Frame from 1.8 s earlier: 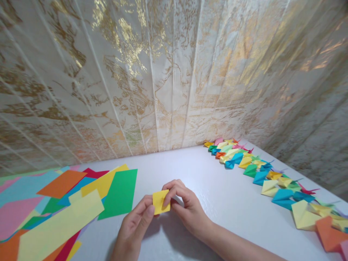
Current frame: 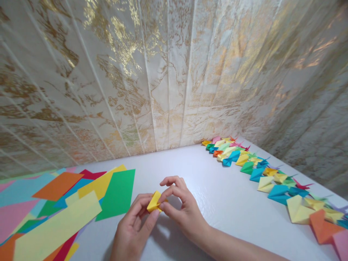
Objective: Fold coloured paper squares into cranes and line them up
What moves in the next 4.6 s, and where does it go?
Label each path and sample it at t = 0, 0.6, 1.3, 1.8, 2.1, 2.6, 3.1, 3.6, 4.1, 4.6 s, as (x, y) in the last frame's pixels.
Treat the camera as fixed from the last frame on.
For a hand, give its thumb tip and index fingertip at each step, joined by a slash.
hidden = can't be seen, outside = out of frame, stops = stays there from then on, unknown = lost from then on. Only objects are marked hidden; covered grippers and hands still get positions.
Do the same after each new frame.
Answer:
small folded yellow origami paper: (154, 202) (153, 205) (154, 204) (158, 200) (157, 197) (159, 199) (160, 203) (159, 207) (163, 214) (161, 204)
left hand: (160, 208)/(159, 203) (159, 208)/(157, 209) (156, 209)/(158, 205) (154, 202)/(151, 196) (153, 202)/(152, 203) (152, 205)/(152, 210) (156, 204)/(151, 198) (160, 208)/(154, 221) (163, 212)/(163, 226) (141, 226)/(162, 207)
right hand: (160, 204)/(159, 206) (160, 209)/(157, 213) (160, 203)/(160, 204) (162, 197)/(164, 190) (160, 199)/(163, 201) (161, 202)/(168, 203) (160, 201)/(169, 196) (155, 211)/(159, 210) (158, 204)/(165, 213) (161, 224)/(162, 226)

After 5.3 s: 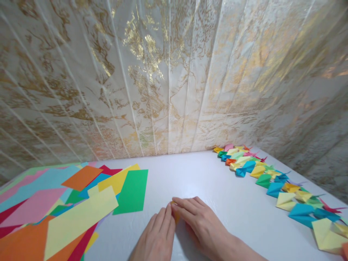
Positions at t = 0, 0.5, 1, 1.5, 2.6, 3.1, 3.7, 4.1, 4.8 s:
small folded yellow origami paper: (175, 213) (176, 221) (175, 222) (175, 223) (174, 223) (176, 223) (174, 221) (175, 217) (175, 211)
left hand: (161, 233)/(175, 214) (160, 231)/(174, 218) (166, 223)/(168, 231) (167, 218)/(166, 226) (164, 217)/(168, 218) (164, 215)/(173, 209) (167, 219)/(171, 223) (162, 222)/(169, 213) (167, 215)/(169, 221)
right hand: (186, 223)/(170, 213) (199, 223)/(182, 211) (180, 227)/(178, 225) (180, 217)/(182, 222) (176, 218)/(179, 215) (194, 219)/(182, 210) (177, 236)/(174, 217) (186, 216)/(181, 221) (180, 214)/(181, 216)

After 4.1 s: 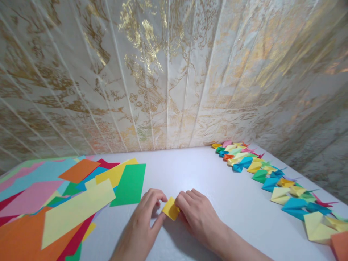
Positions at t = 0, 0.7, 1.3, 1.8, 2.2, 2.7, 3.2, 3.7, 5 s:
small folded yellow origami paper: (171, 210) (171, 204) (171, 203) (171, 203) (171, 203) (173, 204) (172, 205) (167, 201) (170, 194)
left hand: (158, 214)/(165, 206) (164, 208)/(165, 213) (164, 203)/(165, 212) (163, 202)/(165, 206) (164, 204)/(170, 203) (160, 206)/(170, 202) (157, 209)/(170, 202) (162, 203)/(168, 200) (165, 195)/(167, 193)
right hand: (182, 209)/(177, 213) (177, 206)/(178, 209) (176, 201)/(178, 204) (176, 200)/(178, 203) (175, 203)/(176, 200) (184, 200)/(177, 199) (176, 208)/(170, 206) (174, 206)/(167, 203) (173, 192)/(171, 192)

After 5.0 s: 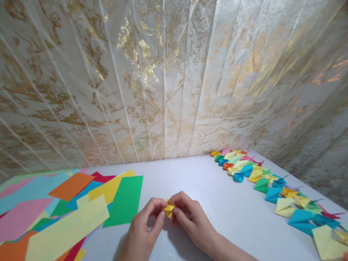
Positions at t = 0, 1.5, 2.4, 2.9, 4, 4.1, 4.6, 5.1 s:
small folded yellow origami paper: (169, 210) (172, 215) (176, 220) (176, 221) (179, 220) (176, 220) (177, 220) (176, 216)
left hand: (163, 211)/(166, 209) (170, 222)/(168, 227) (173, 220)/(172, 226) (169, 215)/(169, 219) (170, 217)/(173, 221) (166, 218)/(171, 219) (171, 223)/(171, 228) (172, 220)/(171, 226)
right hand: (172, 208)/(169, 209) (169, 205)/(174, 213) (182, 219)/(181, 225) (180, 215)/(182, 218) (183, 222)/(179, 224) (184, 220)/(181, 225) (182, 219)/(181, 224) (180, 221)/(180, 222)

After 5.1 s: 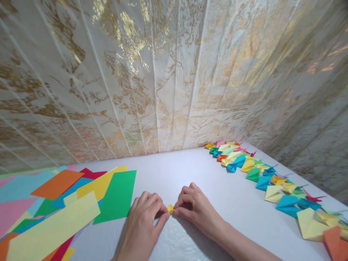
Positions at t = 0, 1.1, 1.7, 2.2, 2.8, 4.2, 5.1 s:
left hand: (166, 212)/(164, 219) (162, 209)/(165, 208) (166, 209)/(169, 204) (165, 217)/(167, 216) (164, 206)/(164, 213) (171, 208)/(175, 210) (162, 202)/(153, 219)
right hand: (174, 213)/(174, 214) (175, 206)/(176, 207) (177, 209)/(173, 205) (175, 214)/(172, 210) (174, 206)/(175, 210) (175, 204)/(177, 210) (176, 200)/(176, 206)

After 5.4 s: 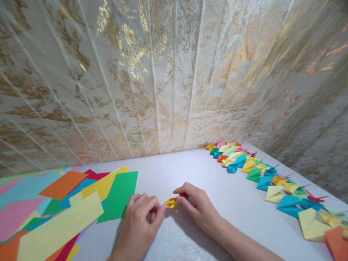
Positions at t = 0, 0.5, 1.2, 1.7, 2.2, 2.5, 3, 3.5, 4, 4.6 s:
left hand: (161, 205)/(156, 219) (162, 211)/(160, 224) (162, 203)/(158, 221) (165, 209)/(161, 221) (162, 208)/(157, 221) (158, 209)/(156, 220) (163, 207)/(162, 225) (164, 208)/(162, 226) (165, 208)/(163, 225) (161, 205)/(159, 224)
right hand: (177, 197)/(173, 197) (183, 196)/(175, 192) (182, 202)/(172, 196) (183, 205)/(172, 193) (183, 209)/(170, 196) (182, 210)/(169, 199) (182, 206)/(171, 190) (182, 207)/(172, 195) (181, 207)/(172, 195) (180, 208)/(173, 205)

